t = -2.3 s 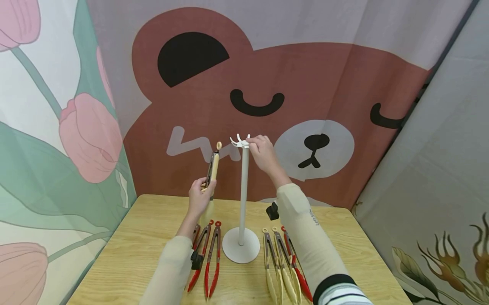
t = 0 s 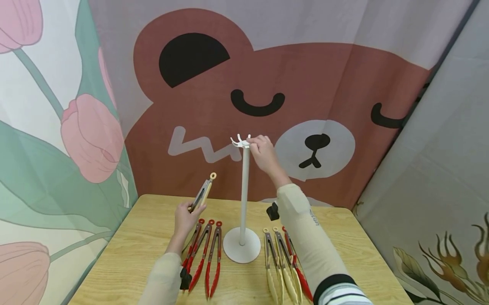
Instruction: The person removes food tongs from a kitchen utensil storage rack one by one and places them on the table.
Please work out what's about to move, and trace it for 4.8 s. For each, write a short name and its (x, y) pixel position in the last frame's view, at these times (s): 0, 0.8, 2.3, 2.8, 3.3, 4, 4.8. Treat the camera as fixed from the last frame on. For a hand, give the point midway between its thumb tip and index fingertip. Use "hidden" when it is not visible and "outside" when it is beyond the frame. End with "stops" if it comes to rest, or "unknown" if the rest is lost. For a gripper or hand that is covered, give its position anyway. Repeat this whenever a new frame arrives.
gold and steel food tongs: (196, 206) (189, 214) (176, 226) (173, 231) (172, 235) (171, 239) (170, 244)
left hand: (203, 206) (196, 213) (183, 226) (181, 232) (181, 236) stops

